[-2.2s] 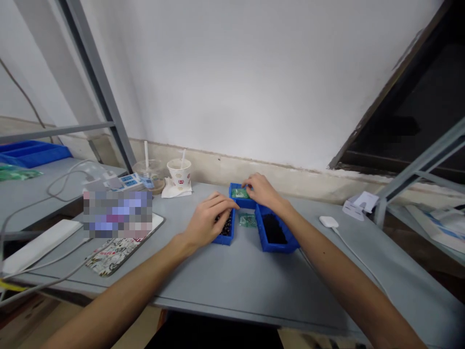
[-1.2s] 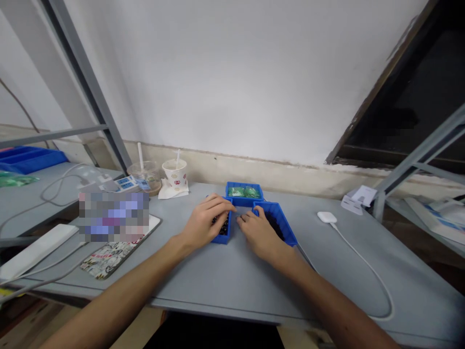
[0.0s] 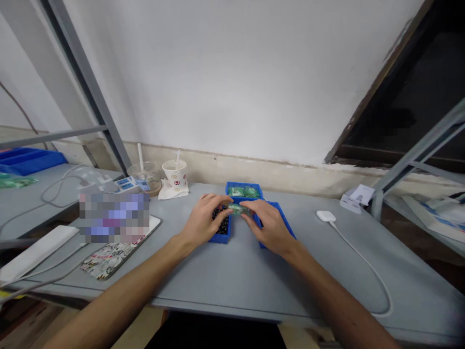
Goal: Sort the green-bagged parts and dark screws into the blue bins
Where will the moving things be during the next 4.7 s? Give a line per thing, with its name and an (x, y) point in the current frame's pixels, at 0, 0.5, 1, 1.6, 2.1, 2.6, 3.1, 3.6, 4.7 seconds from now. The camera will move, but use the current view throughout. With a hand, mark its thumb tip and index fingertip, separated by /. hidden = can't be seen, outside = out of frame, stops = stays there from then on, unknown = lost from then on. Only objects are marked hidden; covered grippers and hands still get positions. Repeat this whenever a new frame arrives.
small green parts bag: (238, 209) (235, 211) (238, 216) (238, 213) (235, 214) (238, 212) (235, 210) (238, 211) (236, 190)
left hand: (232, 209)/(233, 203) (227, 206)/(234, 206) (233, 214)/(238, 214) (236, 218)/(236, 211) (234, 216)/(232, 207) (233, 212)/(232, 205) (228, 209)/(236, 204) (234, 211)/(226, 222) (222, 202)/(217, 211)
right hand: (246, 215)/(239, 206) (252, 213)/(240, 211) (243, 218)/(239, 214) (241, 215)/(241, 216) (241, 214)/(241, 214) (247, 208)/(252, 205) (247, 211)/(242, 210) (246, 210)/(248, 197) (239, 186)/(238, 188)

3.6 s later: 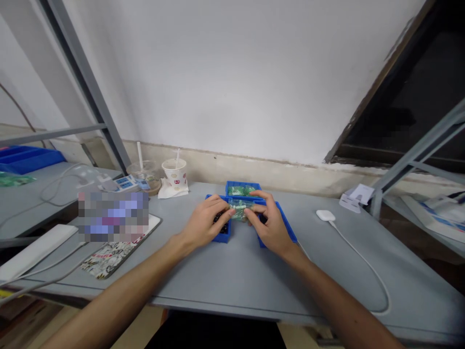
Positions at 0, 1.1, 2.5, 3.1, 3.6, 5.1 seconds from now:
small green parts bag: (238, 210) (236, 189) hidden hidden hidden hidden
blue plastic bin: (275, 225) (275, 225) (275, 225) (272, 222) (272, 223) (254, 223)
bunch of black screws: hidden (271, 226) (271, 226) (270, 225) (269, 227) (247, 226)
left hand: (235, 211)/(226, 221) (222, 201)/(217, 210) (202, 229)/(210, 187) (199, 243)/(215, 193) (197, 244)/(211, 198) (225, 238)/(238, 203)
right hand: (246, 209)/(249, 196) (239, 185)/(238, 187) (292, 253)/(279, 200) (280, 253)/(274, 201) (290, 252)/(276, 199) (259, 250)/(246, 194)

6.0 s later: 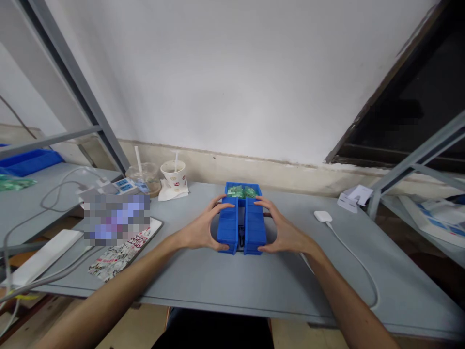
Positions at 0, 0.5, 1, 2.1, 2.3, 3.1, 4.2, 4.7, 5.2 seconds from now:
blue plastic bin: (228, 226) (228, 226) (221, 224) (215, 223) (209, 222) (201, 223) (214, 222) stops
blue plastic bin: (255, 227) (254, 228) (260, 227) (266, 228) (270, 226) (275, 229) (269, 225) stops
left hand: (229, 253)/(235, 207) (227, 253)/(234, 209) (223, 250)/(231, 206) (215, 246)/(223, 201) (207, 247)/(215, 202) (197, 246)/(198, 206) (217, 212)/(220, 192) (227, 202)/(230, 199) (226, 201)/(229, 198)
right hand: (259, 254)/(255, 203) (260, 254)/(252, 204) (262, 252)/(255, 203) (270, 251)/(260, 206) (275, 246)/(266, 203) (281, 250)/(280, 217) (276, 220)/(274, 198) (263, 207)/(257, 200) (264, 208)/(254, 201)

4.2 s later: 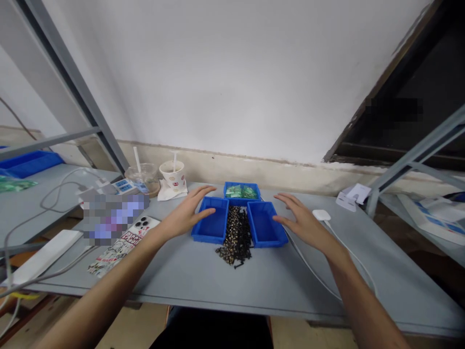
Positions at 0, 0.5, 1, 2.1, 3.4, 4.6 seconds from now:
left hand: (215, 212)/(217, 192) (225, 202)/(229, 198) stops
right hand: (274, 219)/(271, 198) (261, 207)/(255, 200) (262, 208)/(252, 201) (260, 206)/(253, 200) (259, 206)/(252, 200) (255, 205)/(251, 200)

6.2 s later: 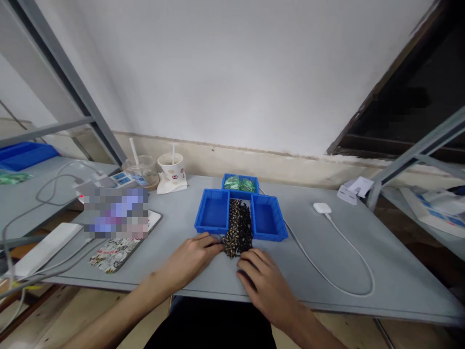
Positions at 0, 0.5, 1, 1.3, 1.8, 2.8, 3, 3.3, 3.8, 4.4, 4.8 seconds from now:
blue plastic bin: (213, 211) (213, 211) (213, 211) (213, 213) (209, 221) (207, 225) stops
blue plastic bin: (268, 217) (268, 217) (268, 217) (269, 219) (268, 228) stops
single dark screw: hidden hidden hidden hidden hidden hidden hidden (237, 263) (235, 206) (236, 211) (236, 211)
left hand: (218, 254)/(226, 251) (225, 253)/(229, 251) (220, 197)/(227, 194) (224, 193)/(230, 190) (222, 197)/(229, 196) (223, 198)/(229, 196) (223, 198)/(229, 195) (223, 194)/(230, 187) (231, 213)/(231, 209) (232, 214)/(234, 211) (233, 215)/(236, 213)
right hand: (240, 273)/(234, 271) (243, 276)/(236, 265) (261, 202)/(252, 198) (257, 196)/(247, 193) (256, 200)/(246, 199) (228, 274)/(229, 269) (231, 267)/(231, 266) (236, 258)/(233, 262) (238, 206)/(238, 207) (239, 214)/(235, 212) (238, 213)/(237, 212)

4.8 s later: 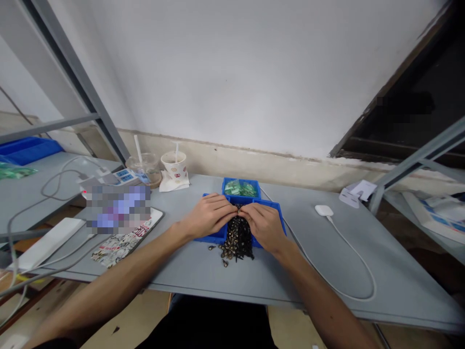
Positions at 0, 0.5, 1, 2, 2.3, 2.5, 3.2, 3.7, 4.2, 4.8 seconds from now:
blue plastic bin: (212, 229) (212, 229) (212, 229) (211, 221) (212, 213) (213, 211) stops
blue plastic bin: (268, 226) (268, 226) (268, 226) (270, 226) (267, 219) stops
single dark screw: (238, 210) (237, 211) (236, 213) hidden hidden hidden (208, 203) stops
left hand: (235, 215)/(238, 213) (234, 215)/(237, 213) (233, 218)/(236, 217) (225, 198)/(229, 195) (225, 192)/(229, 191) (226, 192)/(230, 190) (210, 261)/(217, 247) (227, 255)/(231, 254) (220, 254)/(226, 244) (229, 270)/(232, 274)
right hand: (240, 212)/(239, 212) (241, 212)/(238, 214) (239, 213)/(242, 225) (258, 202)/(255, 199) (257, 197)/(254, 194) (256, 196)/(253, 193) (237, 282)/(235, 284) (223, 298)/(223, 266) (235, 289)/(231, 271) (242, 278)/(240, 260)

